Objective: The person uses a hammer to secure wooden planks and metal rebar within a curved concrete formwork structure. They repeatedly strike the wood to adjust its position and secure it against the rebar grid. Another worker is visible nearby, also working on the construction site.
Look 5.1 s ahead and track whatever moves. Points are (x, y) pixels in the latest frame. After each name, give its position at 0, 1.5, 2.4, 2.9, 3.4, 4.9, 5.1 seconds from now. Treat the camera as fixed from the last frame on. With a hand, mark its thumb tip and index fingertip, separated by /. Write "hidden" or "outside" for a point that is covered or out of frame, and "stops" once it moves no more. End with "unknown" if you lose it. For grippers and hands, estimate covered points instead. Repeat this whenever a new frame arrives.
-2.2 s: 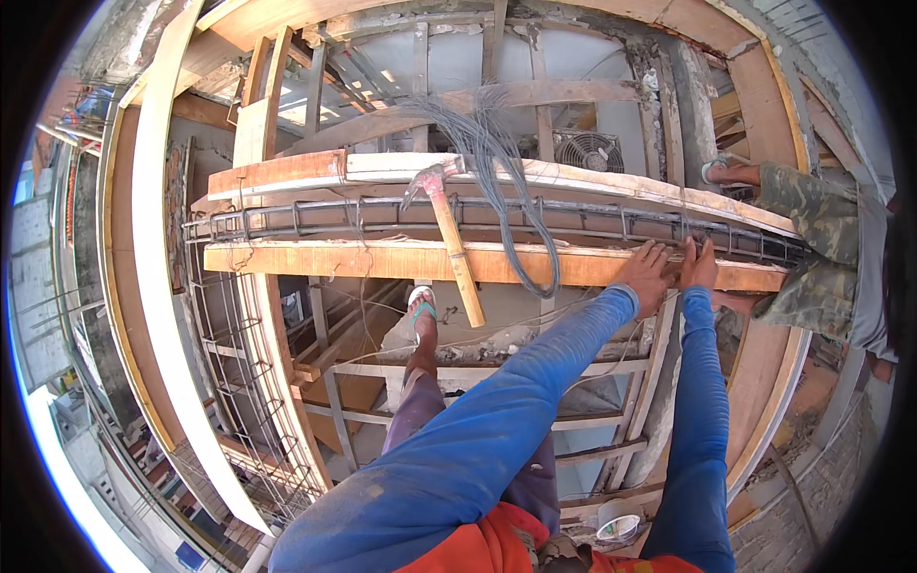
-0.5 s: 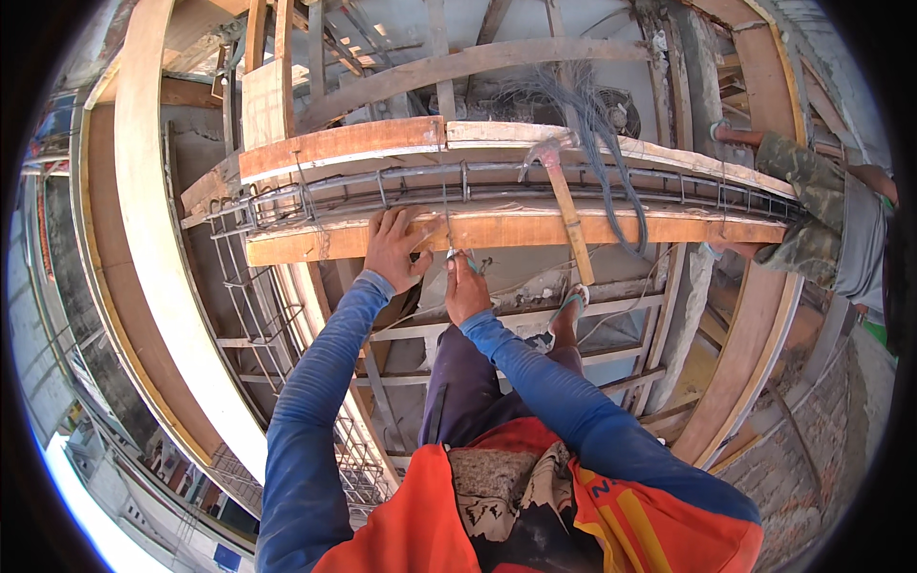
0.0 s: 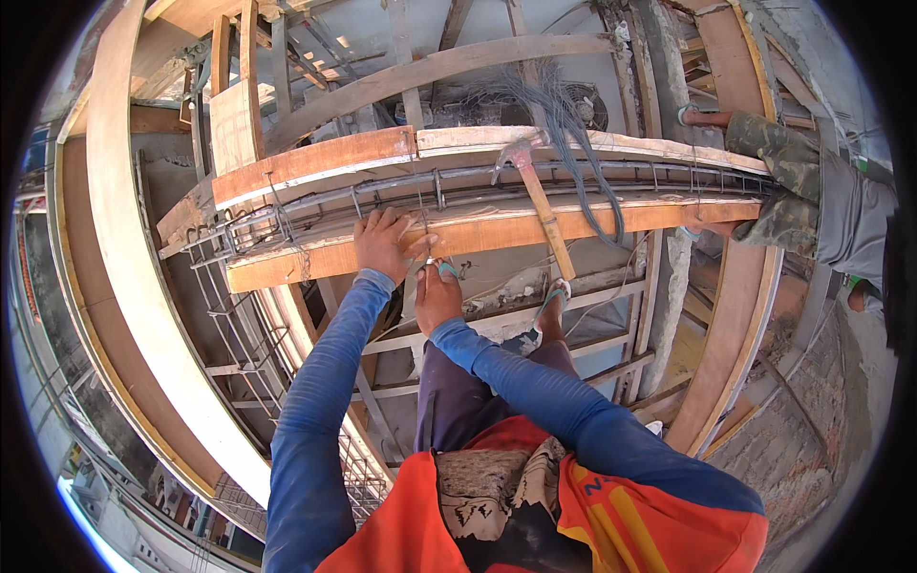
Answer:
left hand: (432, 239)/(415, 215) (408, 238)/(406, 215) (426, 242)/(422, 239) (441, 254)/(427, 237) (438, 257)/(426, 239) (292, 283)/(294, 273) (293, 280)/(295, 261)
right hand: (420, 273)/(424, 276) (420, 268)/(433, 269) (440, 216)/(431, 213) (447, 207)/(436, 206) (418, 208)/(413, 208) (322, 304)/(317, 288) (309, 344)/(303, 333)

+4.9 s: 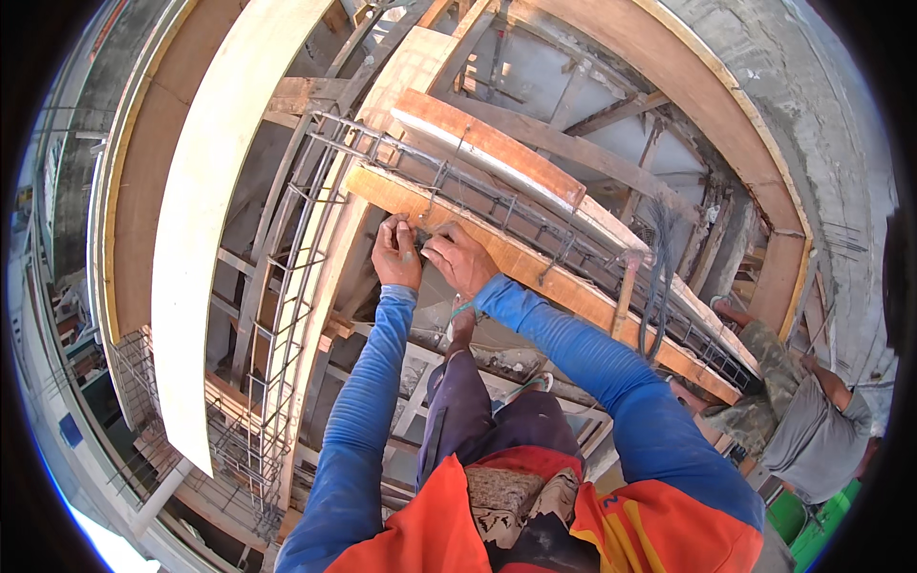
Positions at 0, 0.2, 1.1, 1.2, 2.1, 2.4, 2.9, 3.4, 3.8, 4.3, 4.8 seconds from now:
left hand: (401, 224)/(407, 218) (407, 222)/(422, 210) (417, 212)/(425, 184) (414, 212)/(424, 185) (395, 190)/(404, 181) (387, 186)/(392, 175) (422, 216)/(412, 187) (415, 215)/(414, 193) (414, 216)/(412, 192) (413, 209)/(409, 193) (411, 210)/(406, 196)
right hand: (425, 261)/(428, 246) (398, 285)/(399, 272) (392, 258)/(405, 261) (383, 240)/(398, 246) (446, 227)/(450, 239) (388, 221)/(394, 219) (422, 191)/(414, 178) (425, 173)/(430, 184) (419, 181)/(411, 183) (429, 202)/(425, 182) (413, 179)/(412, 173)

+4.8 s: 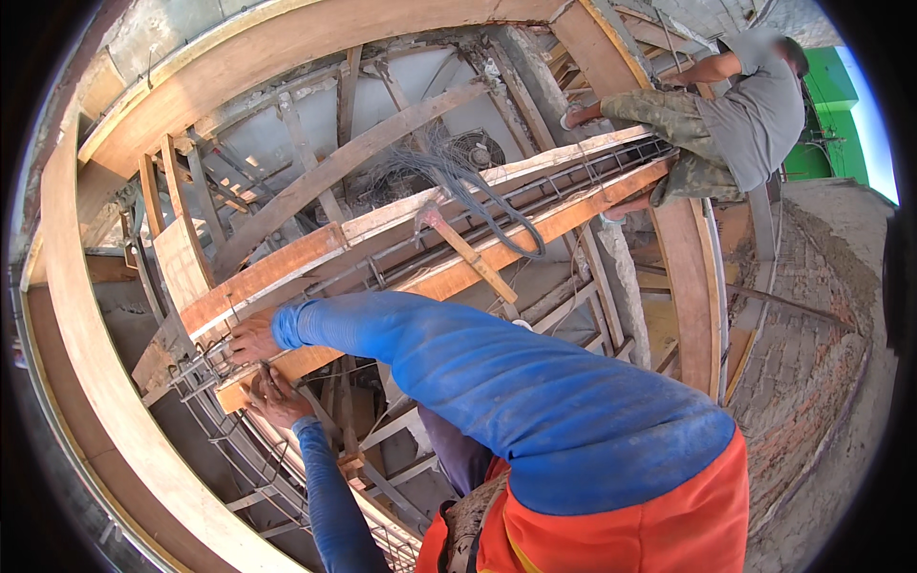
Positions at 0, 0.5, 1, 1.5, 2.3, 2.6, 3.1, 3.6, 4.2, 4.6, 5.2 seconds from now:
claw hammer with wooden handle: (463, 249) (463, 249) (463, 249) (463, 249) (463, 249) (463, 249) (463, 249) (454, 247) (637, 330) (685, 378) (633, 480)
bundle of grey tie wire: (470, 189) (470, 189) (470, 189) (470, 189) (470, 189) (470, 189) (470, 189) (470, 189) (559, 229) (677, 333) (621, 466)
left hand: (275, 370)/(264, 365) (275, 372)/(264, 364) (277, 369)/(264, 362) (278, 370)/(266, 367) (276, 369)/(264, 363) (274, 371)/(260, 366) (280, 374)/(247, 370) (432, 302)/(419, 286) (584, 293)/(595, 282) (649, 387)/(666, 375) (479, 269)/(472, 231)
right hand: (250, 356)/(245, 354) (257, 355)/(253, 352) (264, 350)/(262, 347) (254, 366)/(239, 338) (248, 355)/(243, 354) (259, 358)/(259, 348) (382, 305)/(375, 288) (466, 279)/(470, 253) (628, 325)/(617, 313) (679, 372)/(673, 357) (639, 464)/(634, 465)

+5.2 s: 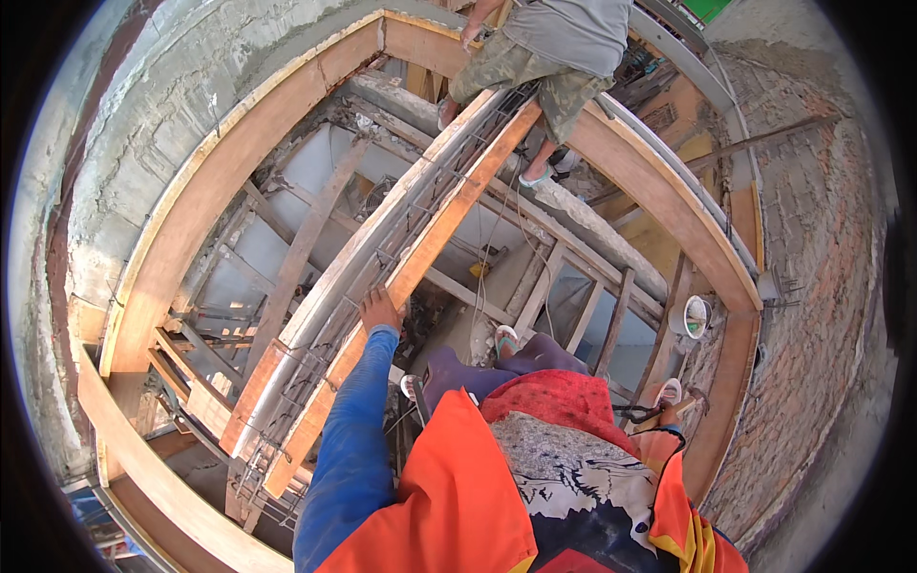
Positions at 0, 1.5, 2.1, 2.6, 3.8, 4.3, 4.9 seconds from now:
claw hammer with wooden handle: (666, 415) (657, 393) (635, 373) (613, 395) (623, 383) (613, 339) (597, 283)
bundle of grey tie wire: (635, 413) (621, 388) (612, 356) (594, 384) (607, 385) (594, 331) (576, 295)
left hand: (403, 310)/(380, 284) (397, 310)/(375, 288) (385, 308)/(364, 279) (444, 236)/(433, 204) (443, 249)/(421, 222) (445, 251)/(423, 221) (543, 285)/(535, 293)
right hand: (666, 397)/(661, 400) (645, 381)/(642, 383) (620, 375)/(616, 375) (600, 409)/(599, 407) (614, 401)/(614, 401) (608, 357)/(607, 355) (589, 305)/(586, 302)

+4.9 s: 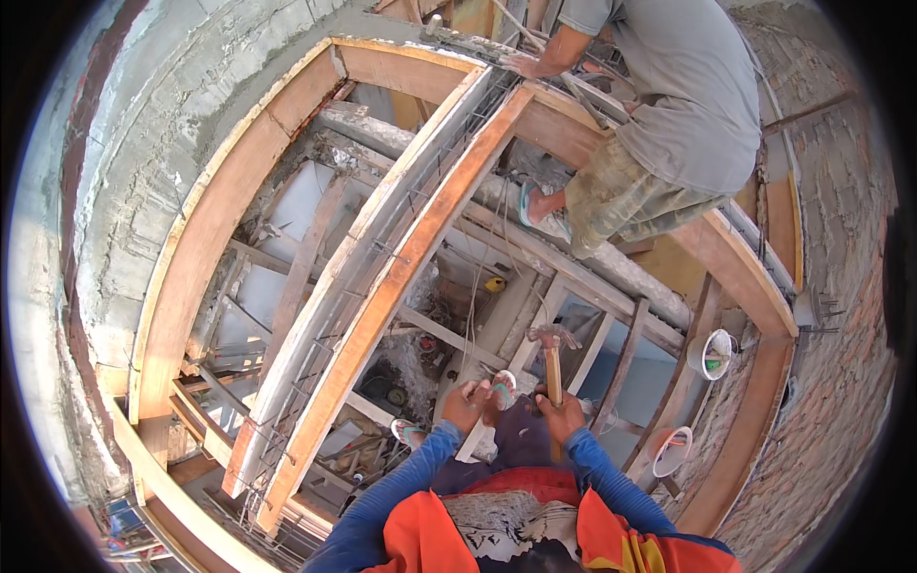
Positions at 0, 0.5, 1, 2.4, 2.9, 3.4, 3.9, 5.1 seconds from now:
claw hammer with wooden handle: (553, 375) (535, 355) (513, 380) (507, 389) (498, 396) (499, 392) (494, 389) (569, 404)
bundle of grey tie wire: (516, 398) (500, 382) (467, 404) (458, 423) (459, 425) (461, 426) (455, 427) (474, 418)
left hand: (482, 380)/(479, 384) (506, 375)/(498, 362) (477, 416)/(466, 390) (469, 433)/(454, 408) (472, 441)/(456, 416) (473, 444)/(461, 420) (468, 442)/(457, 421) (473, 416)/(476, 405)
right hand: (541, 400)/(542, 392) (517, 386)/(521, 369) (486, 401)/(487, 389) (475, 417)/(484, 402) (472, 419)/(478, 408) (475, 420)/(482, 410) (468, 419)/(478, 409) (546, 420)/(541, 407)

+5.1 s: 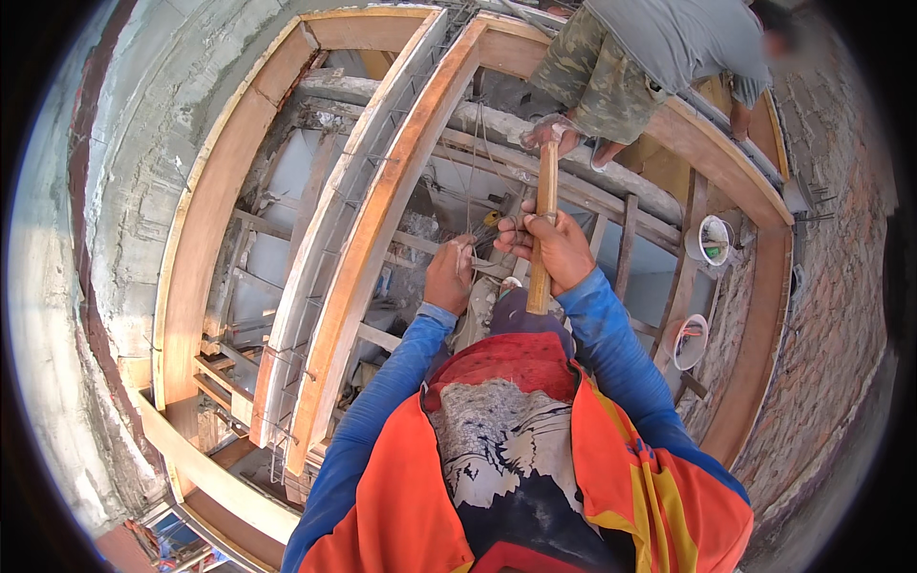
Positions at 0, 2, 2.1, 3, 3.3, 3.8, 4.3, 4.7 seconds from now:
claw hammer with wooden handle: (546, 201) (529, 168) (541, 124) (601, 135) (620, 159) (487, 204) (448, 235) (397, 279)
bundle of grey tie wire: (470, 252) (410, 290) (401, 304) (340, 293) (303, 279) (429, 258) (424, 259) (399, 212)
left hand: (468, 249)/(469, 240) (394, 276)/(394, 274) (377, 278)/(377, 277) (244, 296)/(253, 289) (191, 289)/(203, 278) (376, 248)/(382, 239) (391, 285)/(419, 282) (389, 242)/(400, 244)
right hand: (529, 218)/(522, 209) (531, 202)/(521, 181) (520, 177)/(509, 151) (582, 174)/(577, 159) (597, 187)/(595, 175) (471, 236)/(481, 236) (426, 277)/(443, 255) (409, 319)/(419, 288)

